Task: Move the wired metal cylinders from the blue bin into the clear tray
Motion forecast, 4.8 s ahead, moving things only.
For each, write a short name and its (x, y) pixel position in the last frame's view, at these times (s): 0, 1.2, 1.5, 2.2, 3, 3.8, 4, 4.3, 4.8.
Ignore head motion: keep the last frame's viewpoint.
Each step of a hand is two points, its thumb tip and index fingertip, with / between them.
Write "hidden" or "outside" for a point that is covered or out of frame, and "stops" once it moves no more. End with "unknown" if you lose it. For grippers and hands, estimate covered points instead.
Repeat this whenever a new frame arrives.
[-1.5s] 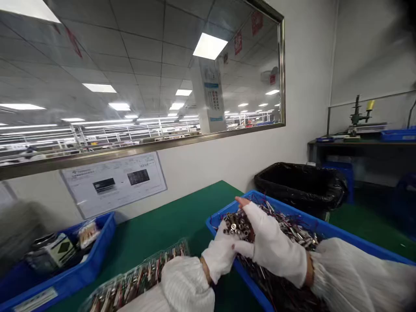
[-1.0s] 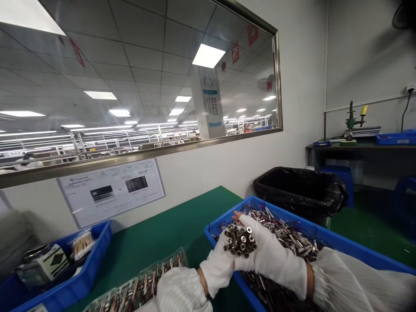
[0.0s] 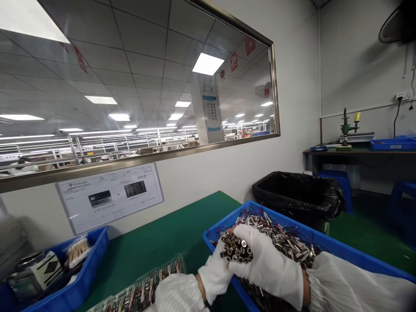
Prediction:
bunch of wired metal cylinders: (236, 248) (238, 261) (238, 263) (240, 261) (240, 254) (242, 254) (242, 256) (236, 253) (229, 232)
right hand: (234, 263)/(229, 238) (237, 280)/(223, 242) (236, 282)/(224, 250) (233, 287)/(226, 267) (230, 272)/(227, 262) (234, 278)/(230, 263) (233, 274)/(227, 264) (229, 280)/(222, 240) (251, 206)/(237, 207)

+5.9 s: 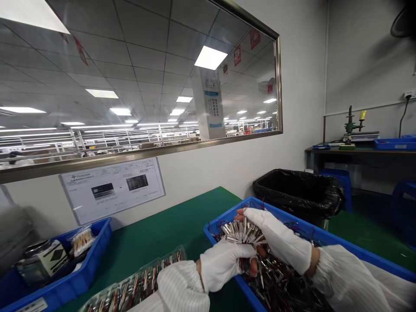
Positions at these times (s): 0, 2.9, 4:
bunch of wired metal cylinders: (242, 235) (231, 228) outside
left hand: (258, 253)/(265, 249) (246, 228)/(249, 239) outside
right hand: (244, 214)/(238, 213) (244, 223)/(241, 211) unknown

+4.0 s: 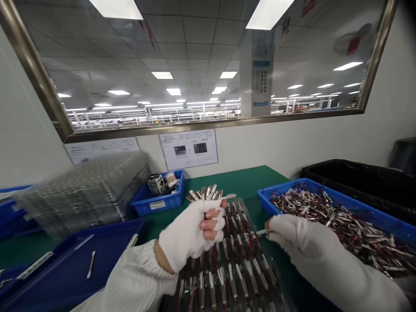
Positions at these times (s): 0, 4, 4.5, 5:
bunch of wired metal cylinders: (207, 198) (230, 231) (209, 204) (213, 208)
left hand: (222, 204)/(220, 208) (229, 248)/(230, 245) (226, 214)/(234, 222) (226, 214)/(240, 229)

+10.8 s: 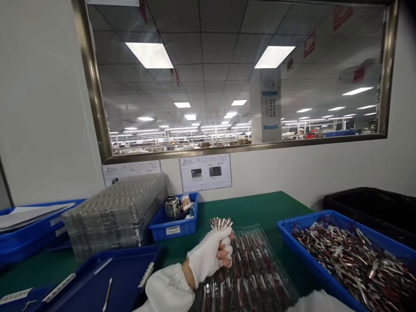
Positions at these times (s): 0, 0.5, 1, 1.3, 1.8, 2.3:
left hand: (229, 227)/(230, 236) (230, 234)/(233, 239) (235, 235)/(237, 234) (237, 232)/(240, 239) (243, 236)/(243, 251) (231, 236)/(234, 235)

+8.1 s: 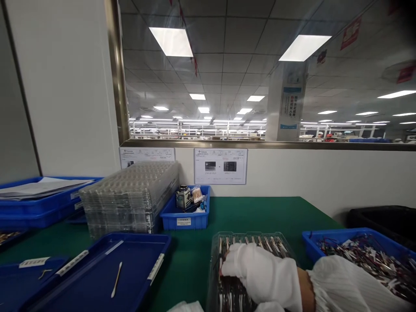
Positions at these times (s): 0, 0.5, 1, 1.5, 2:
bunch of wired metal cylinders: hidden hidden hidden (405, 284) (390, 259)

